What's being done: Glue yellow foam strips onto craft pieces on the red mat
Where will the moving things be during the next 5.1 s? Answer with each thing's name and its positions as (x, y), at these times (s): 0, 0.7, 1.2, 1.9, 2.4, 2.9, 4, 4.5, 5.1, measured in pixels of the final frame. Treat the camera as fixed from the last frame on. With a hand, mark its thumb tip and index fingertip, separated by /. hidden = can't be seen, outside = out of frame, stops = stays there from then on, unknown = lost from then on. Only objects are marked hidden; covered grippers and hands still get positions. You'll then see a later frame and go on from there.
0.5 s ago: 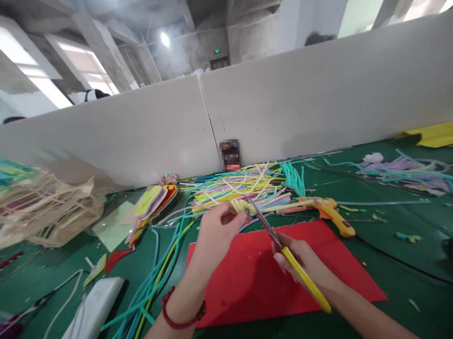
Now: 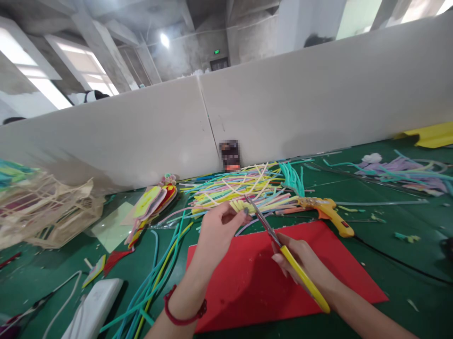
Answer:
scissors with red and yellow handles: (283, 249) (283, 248) (281, 247) (270, 236) (277, 245) (277, 245) (277, 245) (277, 245) (280, 250)
yellow fan-shaped craft piece: (241, 204) (240, 205) (239, 205) (235, 204) (244, 207) (264, 222) (268, 229) (262, 222) (271, 237)
short yellow foam strip: (277, 203) (277, 203) (271, 215) stops
left hand: (246, 210)/(247, 213) (245, 212)/(248, 213) (244, 211)/(247, 213) (244, 208)/(241, 210) (250, 209)/(248, 213) (264, 224)/(267, 232) (262, 226)/(264, 223) (252, 220)/(254, 220) (259, 233)/(261, 234)
right hand: (266, 253)/(275, 257) (266, 255)/(275, 257) (266, 253)/(280, 256) (276, 240)/(272, 226) (279, 228)/(277, 235) (276, 227)/(274, 228) (274, 229)/(274, 231) (278, 223)/(275, 231) (280, 233)/(281, 231)

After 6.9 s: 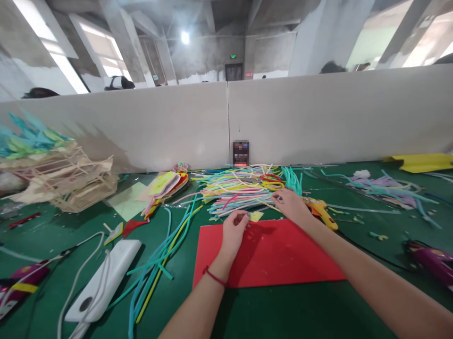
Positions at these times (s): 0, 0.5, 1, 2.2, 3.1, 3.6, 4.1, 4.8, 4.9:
yellow fan-shaped craft piece: (256, 216) (257, 217) (260, 222) (262, 229) hidden hidden hidden (262, 227) (262, 227)
short yellow foam strip: (271, 206) (273, 209) (273, 219) (275, 222) (279, 230) (280, 227) (278, 227) (279, 221) (279, 222)
left hand: (249, 214)/(248, 215) (250, 215)/(249, 216) (252, 221)/(253, 221) (253, 225)/(254, 225) (267, 231)/(268, 234) (268, 230)/(269, 233) (266, 233)/(271, 237) (230, 207)/(235, 211) (227, 207)/(230, 211)
right hand: (273, 197)/(271, 199) (274, 207)/(273, 210) (280, 222)/(276, 223) (278, 224)/(278, 230) (278, 230)/(275, 234) (281, 227)/(278, 231) (283, 225)/(281, 228) stops

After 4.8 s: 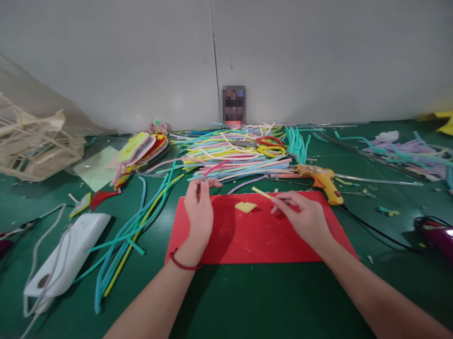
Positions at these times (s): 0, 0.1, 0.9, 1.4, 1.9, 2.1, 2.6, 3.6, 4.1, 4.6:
short yellow foam strip: (270, 197) (269, 198) (263, 211) (262, 206) (257, 208) (256, 212) stops
left hand: (207, 180)/(213, 185) (204, 179)/(209, 184) (255, 211)/(257, 210) (253, 210)/(256, 209) (225, 188)/(236, 183) (230, 188)/(239, 187) (229, 186)/(236, 185) (240, 199)/(246, 199) (248, 211)/(249, 201) (246, 210)/(250, 202)
right hand: (275, 199)/(273, 202) (273, 200)/(273, 203) (265, 210)/(263, 212) (270, 204)/(265, 208) (265, 209)/(262, 211) (261, 213)/(260, 214) stops

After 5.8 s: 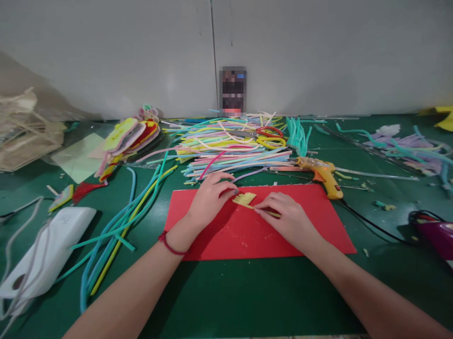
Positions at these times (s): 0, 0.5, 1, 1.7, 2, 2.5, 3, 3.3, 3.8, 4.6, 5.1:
left hand: (235, 190)/(238, 192) (244, 206)/(244, 195) (243, 204)/(244, 197) (259, 223)/(256, 193) (257, 240)/(254, 205) (238, 210)/(232, 185) (240, 214)/(240, 191) (250, 231)/(251, 203) (246, 226)/(236, 197) (256, 233)/(250, 199) (254, 232)/(250, 199)

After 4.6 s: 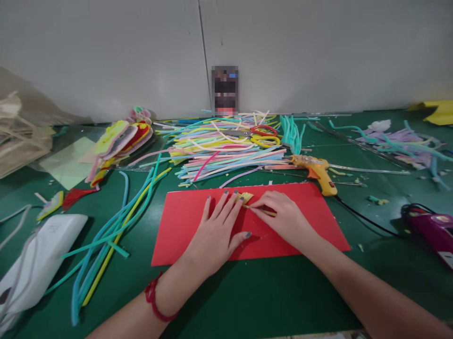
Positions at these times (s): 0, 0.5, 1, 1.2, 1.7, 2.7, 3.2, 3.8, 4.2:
left hand: (252, 234)/(246, 199) (250, 232)/(246, 200) (222, 209)/(229, 190) (222, 210)/(229, 190) (243, 227)/(242, 200) (236, 216)/(238, 196) (238, 213)/(242, 195) (237, 217)/(242, 199) (238, 220)/(242, 199)

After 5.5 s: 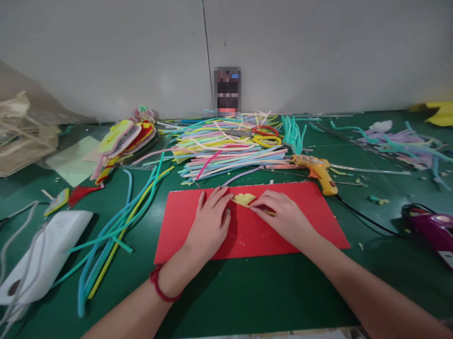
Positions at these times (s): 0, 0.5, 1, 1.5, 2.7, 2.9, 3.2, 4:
short yellow foam strip: (253, 207) (252, 207) (252, 207) (257, 208) (256, 207) (255, 207) (251, 205) (246, 198)
left hand: (225, 209)/(234, 196) (225, 209)/(235, 199) (225, 209)/(235, 200) (248, 225)/(252, 200) (253, 228)/(249, 201) stops

